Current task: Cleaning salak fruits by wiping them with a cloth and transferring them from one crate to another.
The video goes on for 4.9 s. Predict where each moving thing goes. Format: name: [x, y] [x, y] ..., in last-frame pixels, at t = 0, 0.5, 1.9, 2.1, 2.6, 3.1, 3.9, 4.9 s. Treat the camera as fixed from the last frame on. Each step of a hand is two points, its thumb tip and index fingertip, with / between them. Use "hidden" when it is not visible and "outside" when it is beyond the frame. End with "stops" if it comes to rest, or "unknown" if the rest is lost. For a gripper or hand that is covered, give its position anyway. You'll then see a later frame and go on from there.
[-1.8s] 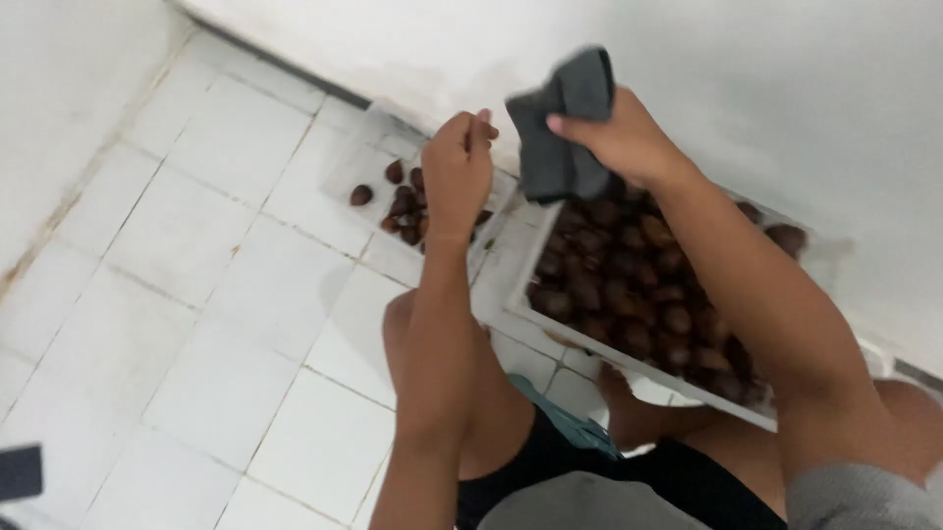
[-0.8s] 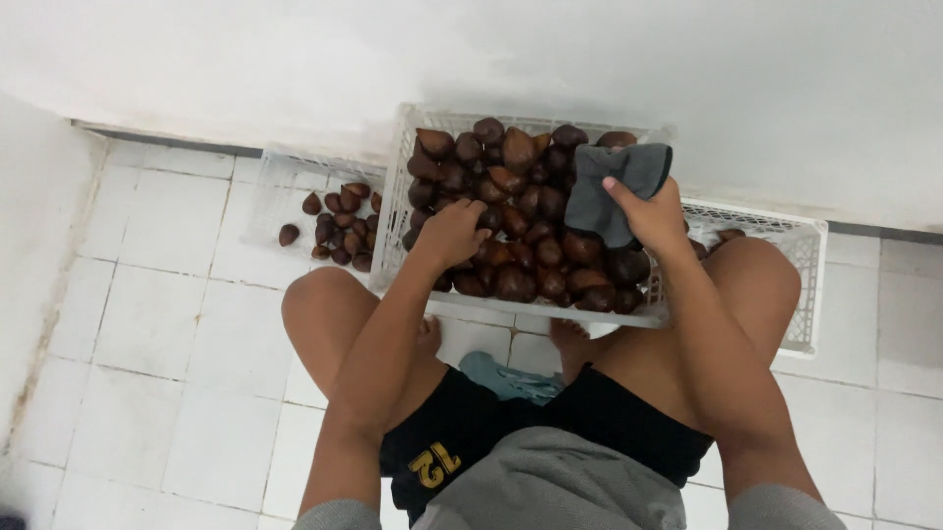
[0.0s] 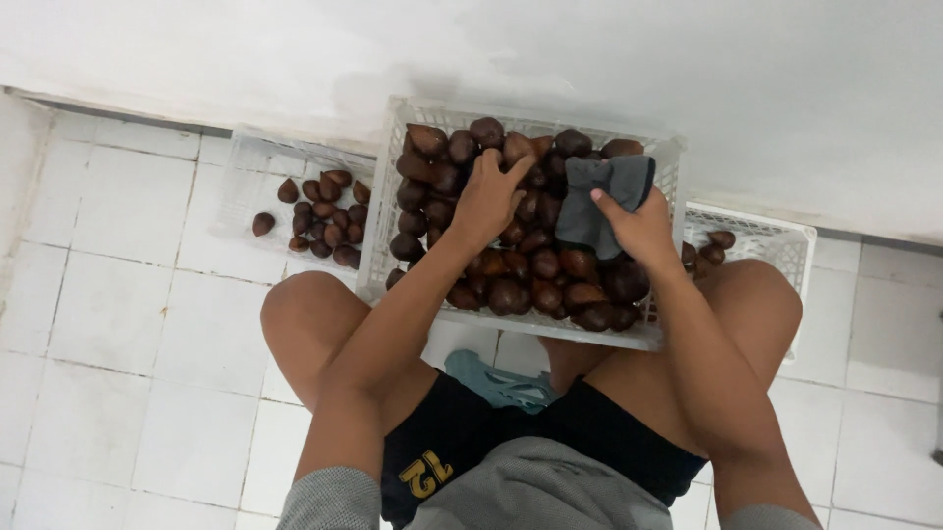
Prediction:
grey cleaning cloth: [601, 202] [605, 203] [633, 198] [635, 203] [562, 247] [595, 218] [568, 229] [545, 241]
brown salak fruit: [517, 149] [542, 181] [537, 187] [530, 208] [538, 267] [564, 249] [558, 259] [558, 257]
left hand: [521, 186]/[528, 157] [536, 205]/[541, 194] [532, 201]/[533, 170] [536, 221]/[531, 189] [553, 273]/[548, 256] [551, 277]/[546, 229] [557, 274]/[568, 268] [532, 231]/[540, 228]
right hand: [595, 190]/[611, 182] [598, 191]/[615, 180] [628, 190]/[650, 175] [633, 195]/[651, 185] [542, 261]/[546, 221] [599, 207]/[593, 202] [565, 219]/[559, 223] [541, 252]/[541, 212]

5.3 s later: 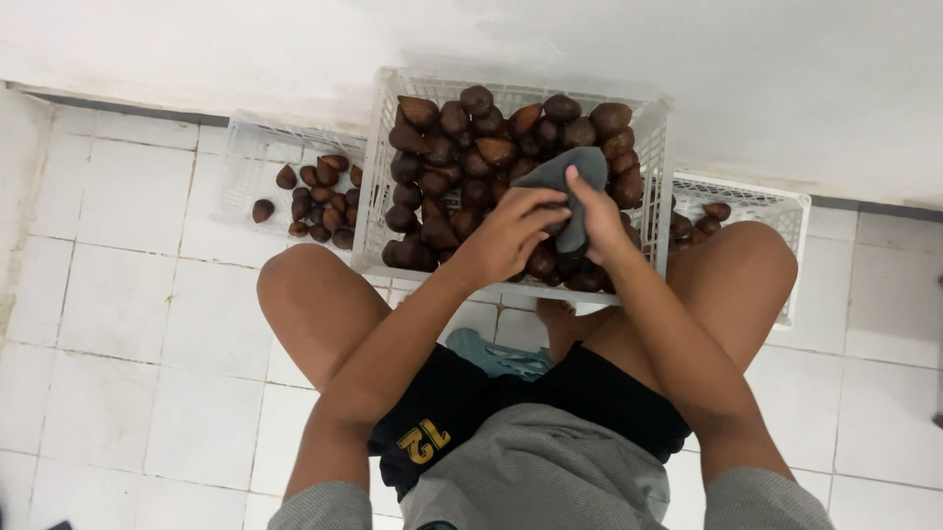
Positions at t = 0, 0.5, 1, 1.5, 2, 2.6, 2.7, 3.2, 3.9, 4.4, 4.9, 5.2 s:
grey cleaning cloth: [572, 185] [589, 188] [573, 198] [575, 197] [577, 195] [546, 210] [553, 207] [584, 192] [575, 189] [595, 184] [580, 194] [584, 189]
brown salak fruit: [551, 215] [548, 192] [533, 203] [538, 194] [547, 214] [526, 218] [524, 210] [551, 201] [545, 207] [568, 194] [542, 202] [546, 199]
left hand: [546, 227]/[570, 212] [545, 203]/[525, 188] [539, 216]/[527, 184] [544, 213]/[523, 172] [556, 226]/[555, 201] [528, 207]/[536, 203] [534, 212]/[535, 208] [544, 215]/[545, 199] [539, 219]/[546, 205] [513, 182]/[502, 214] [532, 205]/[524, 195] [522, 193]/[518, 184]
right hand: [575, 171]/[562, 173] [588, 168]/[597, 169] [553, 190]/[558, 163] [560, 227]/[566, 166] [582, 173]/[555, 183] [529, 235]/[532, 192] [540, 226]/[540, 187] [589, 166]/[565, 174] [575, 169]/[553, 174] [613, 157]/[583, 154] [577, 186]/[570, 155] [587, 166]/[588, 150]

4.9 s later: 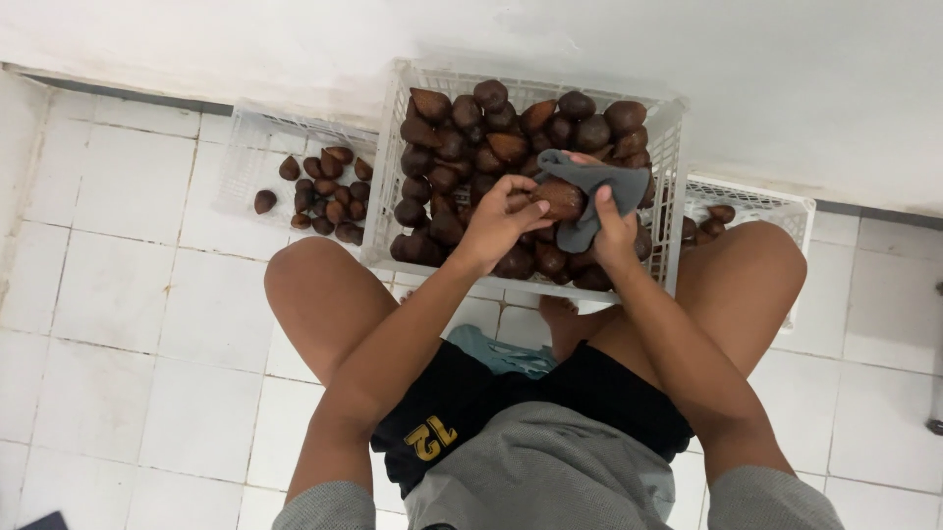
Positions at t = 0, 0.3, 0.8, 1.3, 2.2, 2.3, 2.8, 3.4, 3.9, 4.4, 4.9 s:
grey cleaning cloth: [597, 191] [599, 187] [590, 187] [558, 187] [530, 200] [533, 196] [573, 188] [568, 188] [576, 190] stops
brown salak fruit: [557, 199] [561, 196] [555, 193] [535, 200] [507, 209] [507, 208] [512, 190] stops
left hand: [547, 201]/[539, 191] [537, 189]/[532, 180] [552, 203]/[541, 182] [550, 201]/[556, 173] [499, 181]/[513, 176] [493, 177]/[512, 171] [501, 157]/[508, 176] [517, 165]/[512, 170] [508, 164]/[526, 168] [503, 164]/[528, 168] [499, 164]/[525, 168]
right hand: [595, 183]/[588, 152] [605, 163]/[604, 147] [601, 176]/[600, 163] [551, 191]/[537, 171] [521, 224]/[529, 173] [529, 212]/[528, 169] [567, 208]/[574, 160] [584, 185]/[585, 168] [596, 183]/[589, 168] [606, 176]/[601, 164] [615, 169]/[610, 162]

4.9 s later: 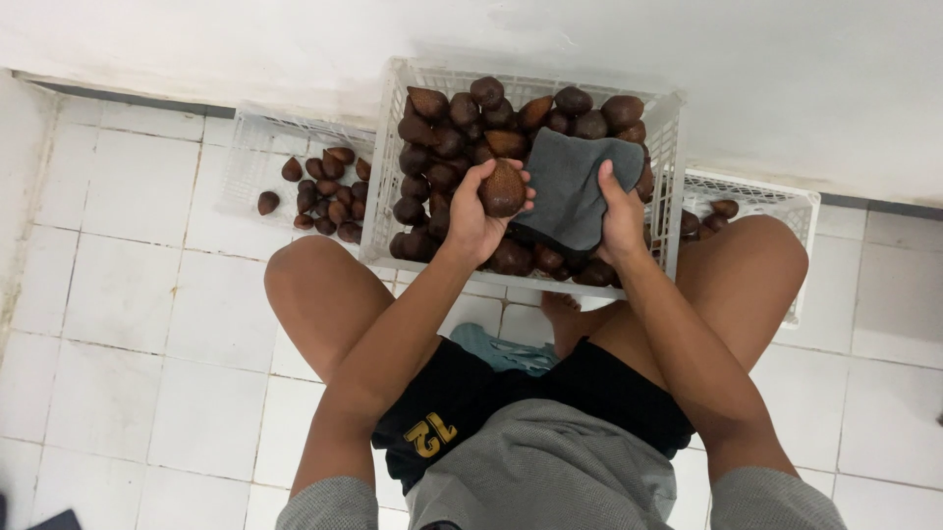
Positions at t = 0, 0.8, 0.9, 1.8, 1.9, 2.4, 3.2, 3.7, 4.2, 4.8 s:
brown salak fruit: [501, 188] [513, 191] [516, 192] [513, 195] [512, 194] [511, 190] [505, 186] [538, 219] [516, 199] [514, 196]
left hand: [493, 164]/[519, 167] [505, 162]/[532, 159] [500, 161]/[537, 157] [509, 168]/[535, 165] [509, 168]/[532, 166] [512, 168]/[521, 160] [509, 163]/[506, 153] [552, 244]/[553, 211] [538, 210]/[540, 195] [539, 206]/[537, 192]
right hand: [608, 166]/[605, 159] [608, 164]/[599, 156] [609, 165]/[600, 157] [610, 165]/[599, 157] [611, 166]/[599, 157] [623, 161]/[599, 154] [629, 154]/[596, 150] [604, 156]/[580, 164] [585, 169]/[563, 183] [578, 174]/[559, 188]

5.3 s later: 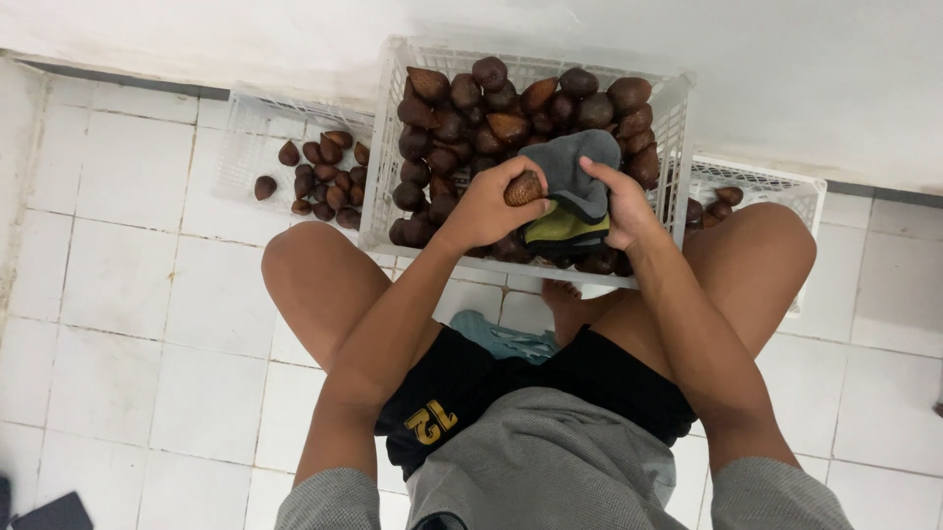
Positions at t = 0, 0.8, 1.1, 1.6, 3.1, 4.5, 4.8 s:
grey cleaning cloth: [569, 184] [568, 186] [567, 185] [569, 182] [578, 195] [547, 179] [547, 184]
brown salak fruit: [522, 188] [512, 177] [519, 187] [529, 207] [525, 200] [514, 179] [514, 179]
left hand: [548, 203]/[547, 187] [538, 187]/[536, 174] [545, 203]/[546, 187] [555, 227]/[554, 215] [553, 194]/[554, 190] [545, 187]/[535, 174] [547, 186]/[534, 173]
right hand: [581, 159]/[562, 171] [580, 161]/[562, 176] [579, 158]/[560, 174] [582, 158]/[565, 173] [620, 145]/[587, 145] [547, 214]/[549, 152] [547, 206]/[543, 174]

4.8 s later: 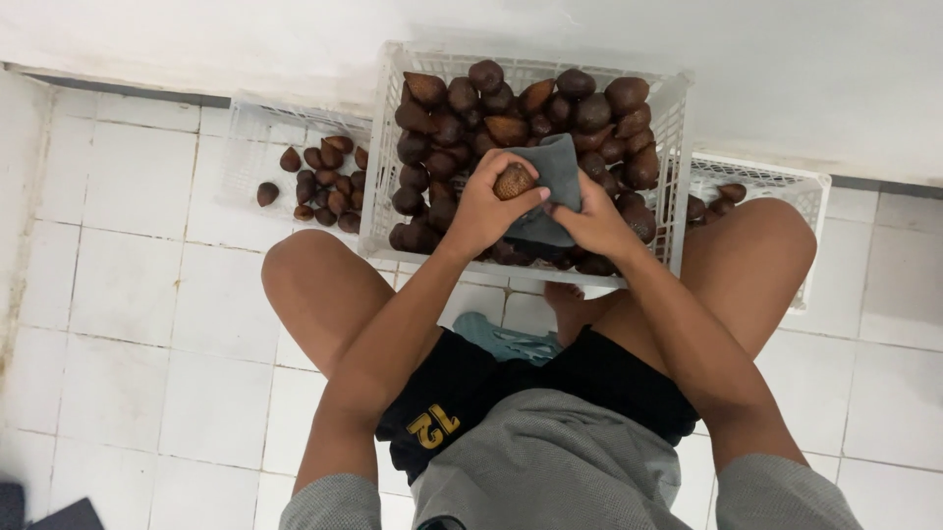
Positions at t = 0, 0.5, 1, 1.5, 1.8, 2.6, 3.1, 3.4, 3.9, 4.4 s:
grey cleaning cloth: [547, 185] [543, 187] [563, 166] [568, 178] [547, 187] [580, 179] [575, 178] stops
brown salak fruit: [513, 181] [503, 172] [523, 166] [538, 183] [536, 178] [528, 165] [536, 169] [536, 177] [555, 188] [540, 192]
left hand: [546, 188]/[533, 175] [533, 165]/[525, 162] [528, 168]/[517, 144] [564, 193]/[543, 160] [546, 185]/[546, 177] [545, 176]/[516, 149] [551, 186]/[532, 154] [552, 191]/[538, 157] [559, 204]/[559, 179] [559, 201]/[549, 172]
right hand: [547, 207]/[542, 175] [538, 193]/[533, 186] [548, 185]/[591, 119] [597, 167]/[584, 130] [553, 231]/[546, 174] [616, 142]/[581, 134] [603, 150]/[579, 136] [591, 158]/[569, 128] [602, 147]/[568, 135] [583, 191]/[587, 138]

